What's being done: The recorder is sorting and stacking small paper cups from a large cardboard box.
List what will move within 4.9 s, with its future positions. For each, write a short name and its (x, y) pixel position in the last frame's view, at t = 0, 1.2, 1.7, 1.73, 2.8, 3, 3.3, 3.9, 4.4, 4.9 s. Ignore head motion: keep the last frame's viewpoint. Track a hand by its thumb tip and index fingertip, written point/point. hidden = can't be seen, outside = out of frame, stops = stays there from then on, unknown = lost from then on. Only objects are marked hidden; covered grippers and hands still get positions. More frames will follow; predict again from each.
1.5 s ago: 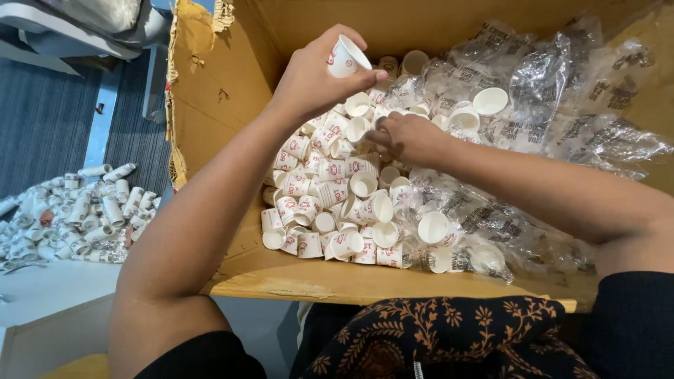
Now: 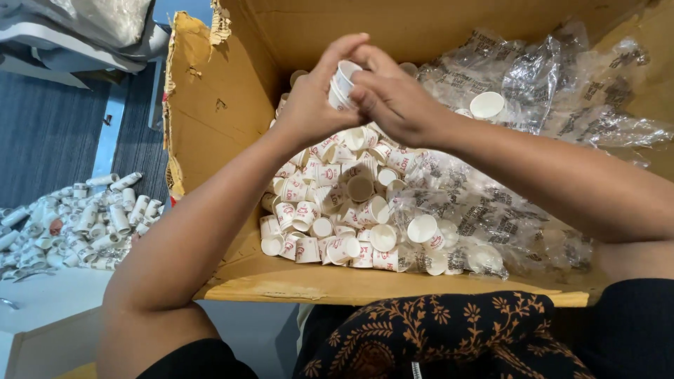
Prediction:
stack of white paper cups: (343, 86) (359, 127) (342, 105) (339, 102) (329, 94) (335, 96) (322, 90) (321, 93) (326, 92) (325, 84)
left hand: (376, 108)/(356, 42) (378, 145)/(370, 111) (364, 129)/(357, 88) (362, 126)/(354, 85) (359, 105)/(339, 81) (361, 110)/(342, 86) (352, 99)/(330, 78) (352, 105)/(336, 90) (358, 104)/(338, 79) (356, 96)/(330, 38)
right hand: (355, 95)/(350, 96) (359, 123)/(356, 109) (378, 139)/(391, 137) (379, 140)/(392, 134) (372, 136)/(369, 131) (379, 121)/(385, 110) (371, 141)/(365, 114) (370, 128)/(358, 113) (369, 142)/(357, 120) (386, 44)/(394, 38)

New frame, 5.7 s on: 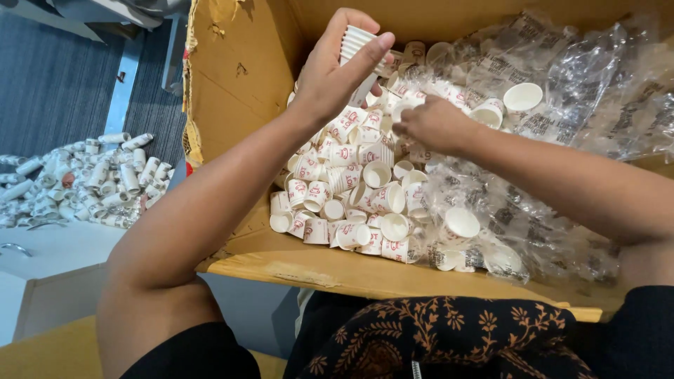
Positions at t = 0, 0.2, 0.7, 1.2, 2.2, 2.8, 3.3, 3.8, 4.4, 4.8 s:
stack of white paper cups: (358, 55) (367, 52) (359, 59) (360, 50) (389, 70) (379, 43) (367, 44) (382, 78) (379, 58) (376, 65)
white paper cup with red print: (405, 111) (419, 16) hidden hidden hidden hidden hidden hidden hidden hidden
left hand: (384, 44)/(372, 34) (400, 62)/(377, 5) (393, 58)/(370, 40) (388, 64)/(368, 26) (412, 85)/(402, 43) (407, 59)/outside (395, 60)/(380, 19) (404, 95)/(402, 43) (399, 80)/(393, 33) (398, 77)/(389, 35)
right hand: (408, 136)/(398, 132) (433, 42)/(428, 31) (390, 124)/(386, 112) (427, 15)/(433, 6) (390, 167)/(371, 145) outside (390, 92)/(402, 65) (401, 118)/(409, 81) (400, 70)/(412, 40) (391, 153)/(394, 145)

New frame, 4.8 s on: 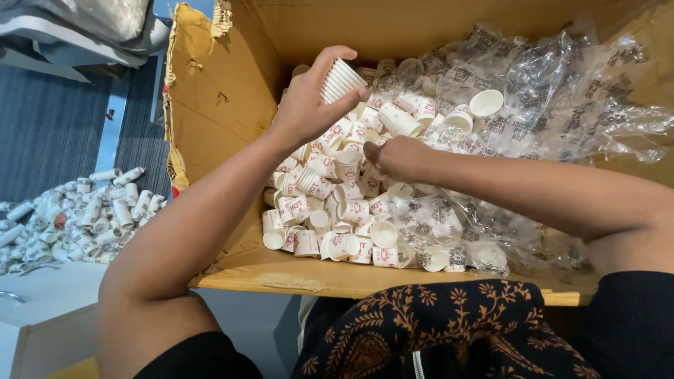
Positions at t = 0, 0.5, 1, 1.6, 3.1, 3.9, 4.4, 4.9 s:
stack of white paper cups: (341, 83) (348, 90) (339, 79) (344, 94) (339, 73) (345, 101) (332, 73) (345, 94)
left hand: (363, 92)/(350, 54) (370, 109)/(358, 41) (357, 91)/(345, 48) (365, 113)/(360, 72) (358, 94)/(345, 42) (356, 122)/(349, 61) (349, 91)/(329, 35) (353, 120)/(347, 45)
right hand: (370, 163)/(373, 156) (372, 55)/(370, 38) (376, 180)/(377, 163) (363, 80)/(360, 58) (374, 85)/(378, 88) (362, 74)/(354, 62) (359, 173)/(345, 151) (364, 72)/(358, 84)

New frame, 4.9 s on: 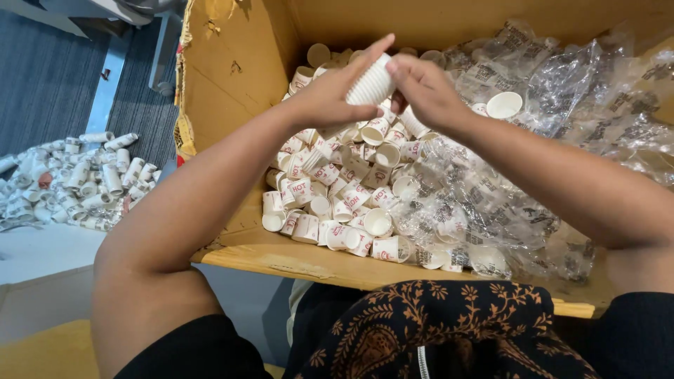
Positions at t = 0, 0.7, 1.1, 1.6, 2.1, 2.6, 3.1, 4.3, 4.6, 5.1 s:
stack of white paper cups: (371, 83) (366, 72) (363, 73) (364, 82) (368, 80) (366, 84) (364, 71) (356, 65) (345, 32) (355, 55)
white paper cup with red print: hidden (391, 156) (389, 107) hidden hidden hidden hidden hidden hidden hidden
left hand: (377, 110)/(380, 33) (374, 98)/(373, 28) (371, 102)/(366, 28) (369, 109)/(380, 45) (371, 105)/(375, 42) (375, 110)/(374, 33) (371, 99)/(373, 35) (367, 92)/(364, 14) (355, 62)/outside (361, 87)/(353, 18)
right hand: (393, 63)/(385, 75) (405, 171)/(401, 165) (394, 105)/(402, 108) (394, 69)/(370, 84) (407, 141)/(393, 121) (425, 34)/(427, 19) (376, 118)/(381, 107) (374, 40)/(361, 13) (383, 153)/(361, 133) (375, 137)/(378, 106)

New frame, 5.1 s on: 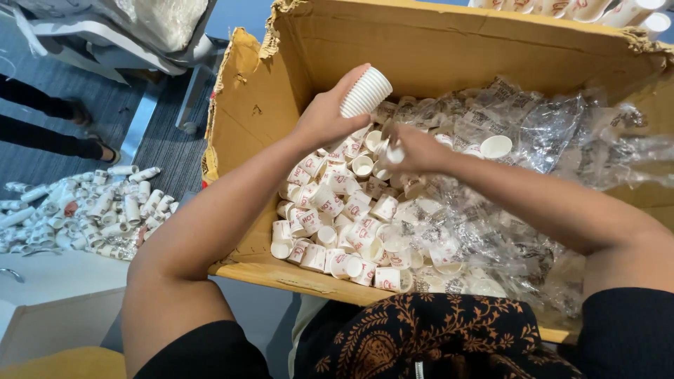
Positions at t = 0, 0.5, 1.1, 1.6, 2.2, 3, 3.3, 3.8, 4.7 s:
stack of white paper cups: (364, 94) (372, 111) (372, 92) (373, 106) (366, 100) (361, 75) (359, 138) (367, 106) (357, 102)
white paper cup with red print: (393, 154) (395, 84) hidden hidden hidden hidden hidden hidden hidden
white paper cup with red print: hidden hidden hidden hidden hidden hidden hidden (361, 166) (395, 99)
clear printed plastic wrapper: hidden hidden (418, 103) (424, 64) (378, 66) (418, 46) (405, 64) stops
left hand: (369, 121)/(364, 63) (373, 139)/(376, 75) (375, 126)/(380, 62) (372, 134)/(381, 78) (365, 128)/(374, 69) (367, 106)/(361, 35) (345, 165)/(379, 114) (359, 135)/(381, 78) (352, 129)/(364, 73)
right hand: (381, 165)/(384, 137) (402, 98)/(378, 61) (408, 59)/(409, 41) (395, 149)/(377, 133) (392, 164)/(403, 143) (436, 15)/(431, 42) (377, 128)/(373, 131) (388, 189)/(366, 182) (400, 87)/(391, 83)

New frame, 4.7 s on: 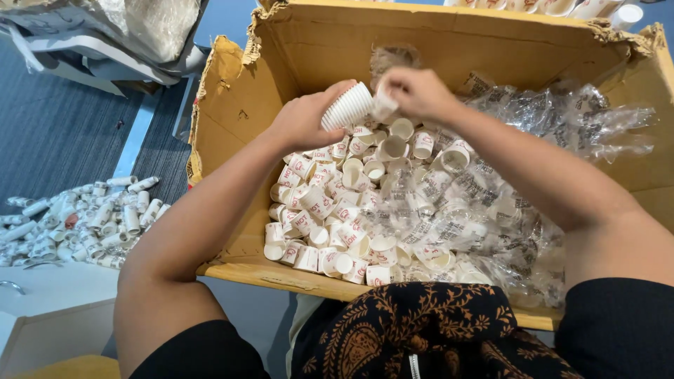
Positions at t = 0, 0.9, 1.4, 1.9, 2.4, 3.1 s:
stack of white paper cups: (345, 108) (354, 139) (354, 129) (355, 113) (351, 106) (357, 125)
clear printed plastic wrapper: (394, 61) (351, 85) hidden hidden hidden hidden
left hand: (342, 134)/(351, 80) (340, 161)/(361, 123) (342, 154)/(358, 110) (349, 142)/(363, 85) (352, 139)/(360, 71) (338, 76)/(378, 89)
right hand: (387, 92)/(378, 89) (385, 140)/(380, 132) (401, 155)/(398, 151) (377, 96)/(383, 92) (367, 90)/(363, 100) (354, 155)/(350, 82)

